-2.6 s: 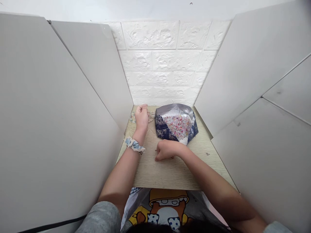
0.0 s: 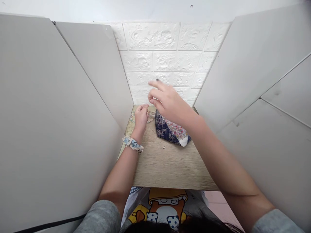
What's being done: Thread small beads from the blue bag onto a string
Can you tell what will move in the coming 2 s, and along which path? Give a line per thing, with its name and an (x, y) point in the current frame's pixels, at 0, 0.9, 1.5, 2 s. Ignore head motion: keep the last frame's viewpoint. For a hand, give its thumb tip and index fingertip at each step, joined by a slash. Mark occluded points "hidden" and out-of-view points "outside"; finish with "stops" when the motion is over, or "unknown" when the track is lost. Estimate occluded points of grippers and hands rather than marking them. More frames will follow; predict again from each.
right hand: (154, 97)/(151, 104) (160, 162)/(164, 165) (166, 212)/(160, 215) (154, 202)/(145, 186)

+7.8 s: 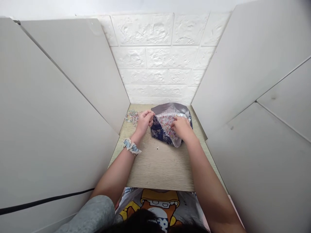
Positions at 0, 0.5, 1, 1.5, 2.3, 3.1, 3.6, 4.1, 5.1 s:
left hand: (154, 113)/(154, 116) (157, 115)/(157, 119) (161, 116)/(159, 120) (162, 116)/(162, 120) (164, 118)/(166, 121) (164, 120)/(165, 124) (165, 120)/(164, 125) (166, 120)/(167, 122) (162, 116)/(161, 119)
right hand: (173, 127)/(171, 129) (170, 126)/(168, 127) (165, 128)/(164, 128) (168, 118)/(165, 118) (164, 118)/(164, 117) (163, 120)/(163, 120) (164, 121)/(164, 121) (165, 122)/(164, 124) (167, 130)/(165, 132)

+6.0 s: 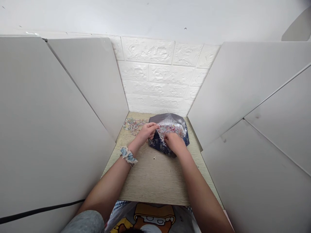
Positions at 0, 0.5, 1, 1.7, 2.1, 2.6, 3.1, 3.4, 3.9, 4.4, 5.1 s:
left hand: (159, 126)/(157, 129) (157, 127)/(155, 129) (159, 126)/(157, 130) (162, 127)/(162, 130) (164, 129)/(165, 131) (164, 129)/(162, 133) (163, 129)/(161, 134) (163, 129)/(161, 135) (164, 129)/(163, 135) (165, 131)/(163, 136) (163, 127)/(163, 131)
right hand: (167, 139)/(165, 141) (166, 138)/(164, 140) (163, 137)/(162, 138) (167, 126)/(166, 126) (165, 127)/(164, 127) (164, 128)/(164, 127) (163, 129)/(163, 127) (163, 129)/(163, 128) (163, 130)/(163, 132) (166, 129)/(166, 132) (170, 142)/(168, 144)

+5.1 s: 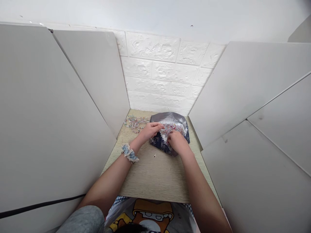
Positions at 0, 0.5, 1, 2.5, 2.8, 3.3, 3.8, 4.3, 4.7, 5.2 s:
left hand: (165, 126)/(164, 129) (166, 127)/(166, 130) (166, 128)/(167, 131) (166, 127)/(164, 133) (165, 127)/(164, 133) (166, 128)/(160, 136) (166, 128)/(163, 133) (163, 124)/(161, 128) stops
right hand: (170, 140)/(168, 142) (168, 125)/(166, 126) (167, 125)/(166, 126) (166, 126)/(166, 126) (165, 127)/(165, 126) (164, 129)/(165, 131) (169, 127)/(167, 129) (167, 136)/(166, 135) (174, 136)/(168, 134) (175, 135)/(171, 135)

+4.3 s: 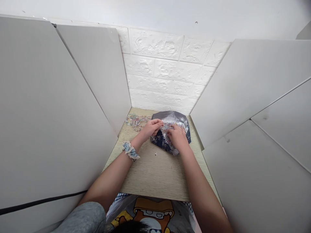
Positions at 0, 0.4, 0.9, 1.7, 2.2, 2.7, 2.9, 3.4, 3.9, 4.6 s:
right hand: (168, 134)/(167, 133) (175, 135)/(169, 132) (176, 134)/(172, 134) (177, 139)/(171, 141) (175, 143)/(172, 145) unknown

